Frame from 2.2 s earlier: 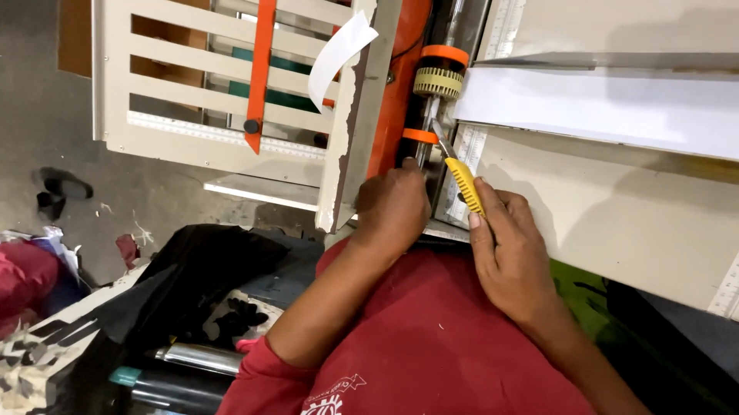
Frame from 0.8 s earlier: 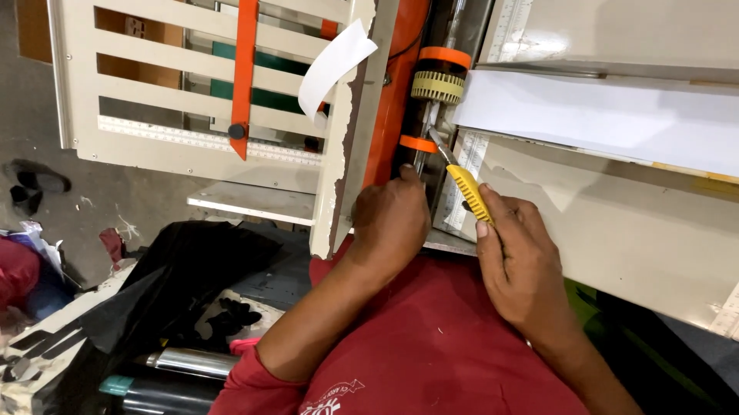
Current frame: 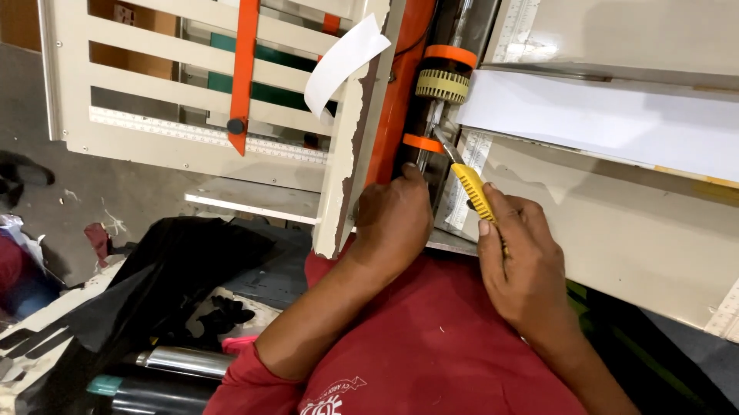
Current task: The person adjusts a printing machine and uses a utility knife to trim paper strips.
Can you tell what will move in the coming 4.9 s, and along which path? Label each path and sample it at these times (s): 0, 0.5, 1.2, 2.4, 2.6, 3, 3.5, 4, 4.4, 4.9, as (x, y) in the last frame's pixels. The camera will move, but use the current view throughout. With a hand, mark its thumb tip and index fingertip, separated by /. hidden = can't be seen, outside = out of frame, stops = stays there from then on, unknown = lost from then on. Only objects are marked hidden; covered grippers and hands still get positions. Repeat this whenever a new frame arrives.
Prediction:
left hand: (414, 197)/(408, 173) (415, 197)/(408, 175) (413, 197)/(408, 177) (414, 193)/(408, 161) stops
right hand: (485, 224)/(488, 186) (485, 224)/(487, 186) (492, 219)/(491, 182) (486, 203)/(486, 171) (486, 204)/(485, 172) (485, 202)/(483, 171) (485, 206)/(486, 171) (483, 205)/(484, 173) (480, 204)/(483, 169) (488, 210)/(490, 176)

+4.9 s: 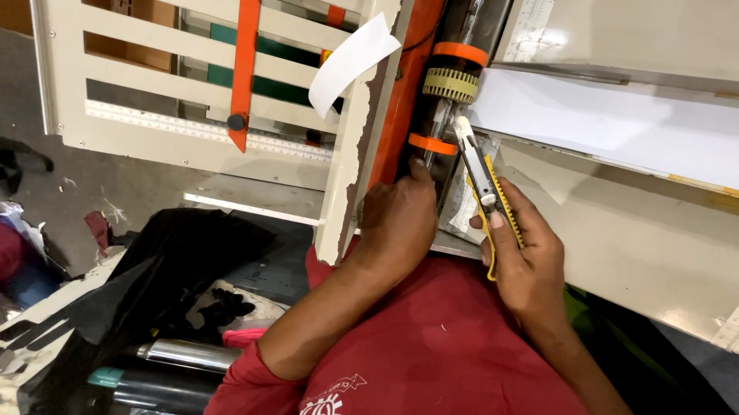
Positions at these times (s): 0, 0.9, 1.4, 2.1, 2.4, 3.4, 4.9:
yellow utility knife: (485, 193) (547, 189) (542, 169) (546, 246) (564, 144) (514, 129) (515, 130)
left hand: (418, 197)/(413, 161) (413, 195)/(409, 159) (415, 201)/(410, 184) (395, 315)/(391, 321) (292, 291)/(292, 284) (427, 219)/(412, 167) (432, 221)/(414, 168)
right hand: (494, 217)/(496, 181) (543, 222)/(553, 172) (570, 186)/(535, 147) (562, 259)/(509, 236) (588, 177)/(568, 124) (545, 156)/(510, 110) (542, 158)/(511, 111)

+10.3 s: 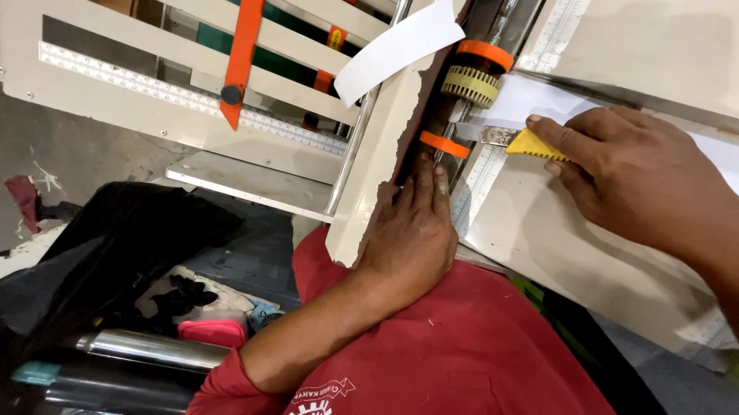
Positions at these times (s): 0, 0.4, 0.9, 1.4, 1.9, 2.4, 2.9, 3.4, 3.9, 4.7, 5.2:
yellow utility knife: (538, 145) (535, 143) (537, 145) (540, 144) (537, 145) (580, 131) outside outside outside (730, 268) (653, 245)
left hand: (444, 224)/(434, 168) (445, 225)/(435, 168) (445, 225)/(434, 168) (444, 224)/(434, 167) (444, 224)/(434, 167) (451, 200)/(450, 177) (456, 130)/(449, 126) (460, 128)/(453, 123) (457, 123)/(450, 120) (454, 120)/(447, 116) (452, 118)/(451, 106)
right hand: (559, 173)/(540, 124) (554, 170)/(537, 124) (561, 173)/(540, 125) (558, 171)/(542, 124) (560, 171)/(539, 124) (599, 163)/(593, 103) outside (738, 299)/outside (725, 293)/outside (709, 286)/outside (656, 276)/(672, 225)

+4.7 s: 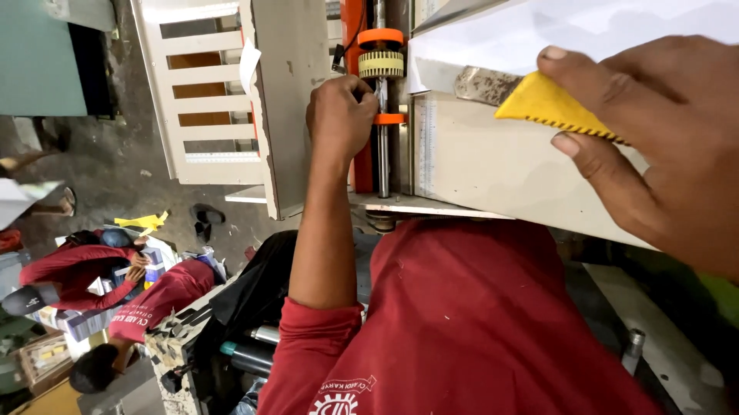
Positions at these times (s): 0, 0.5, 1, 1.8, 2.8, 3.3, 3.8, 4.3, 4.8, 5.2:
yellow utility knife: (554, 106) (499, 120) (409, 98) (412, 90) (410, 88) (412, 84) (418, 61) (424, 41) stops
left hand: (370, 95)/(369, 94) (365, 94)/(366, 86) (369, 89)/(369, 90) (370, 92)/(371, 95) (373, 92)/(368, 94) (361, 93)/(360, 101) (384, 157)/(381, 165) (384, 112)/(365, 116) (362, 87)/(362, 91) (383, 144)/(376, 161)
right hand: (564, 136)/(548, 58) (531, 150)/(501, 91) (453, 102)/(410, 73) (446, 96)/(414, 63) (452, 96)/(418, 63) (453, 90)/(418, 55) (447, 74)/(421, 26) (454, 65)/(429, 8) (466, 58)/(438, 11) (461, 63)/(436, 7)

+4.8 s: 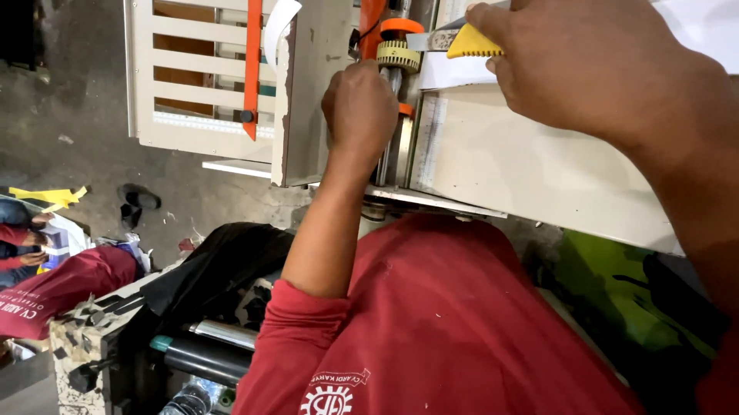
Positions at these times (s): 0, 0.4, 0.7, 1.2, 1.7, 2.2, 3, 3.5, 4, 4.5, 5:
yellow utility knife: (476, 43) (474, 39) (476, 40) (484, 38) (486, 42) (483, 41) (484, 29) (450, 42) (209, 194) (152, 69) (189, 70)
small white paper scrap: (393, 78) (391, 79) (391, 79) (385, 80) (380, 81) (396, 80) (377, 85) (240, 255) hidden hidden hidden
left hand: (378, 81)/(376, 85) (390, 139)/(379, 155) (394, 152)/(378, 151) (392, 86)/(382, 86) (371, 94)/(364, 104) (393, 159)/(378, 162) (374, 94)/(370, 101) (246, 282)/(229, 268) (227, 233)/(249, 210) (159, 93)/(146, 91) (209, 100)/(173, 84)
right hand: (508, 64)/(489, 19) (505, 68)/(490, 14) (511, 63)/(492, 10) (514, 63)/(496, 10) (528, 61)/(504, 9) (516, 61)/(502, 6) (504, 65)/(501, 8) (454, 74)/outside (233, 234)/(212, 184) (356, 176)/(360, 149) (399, 106)/(375, 77)

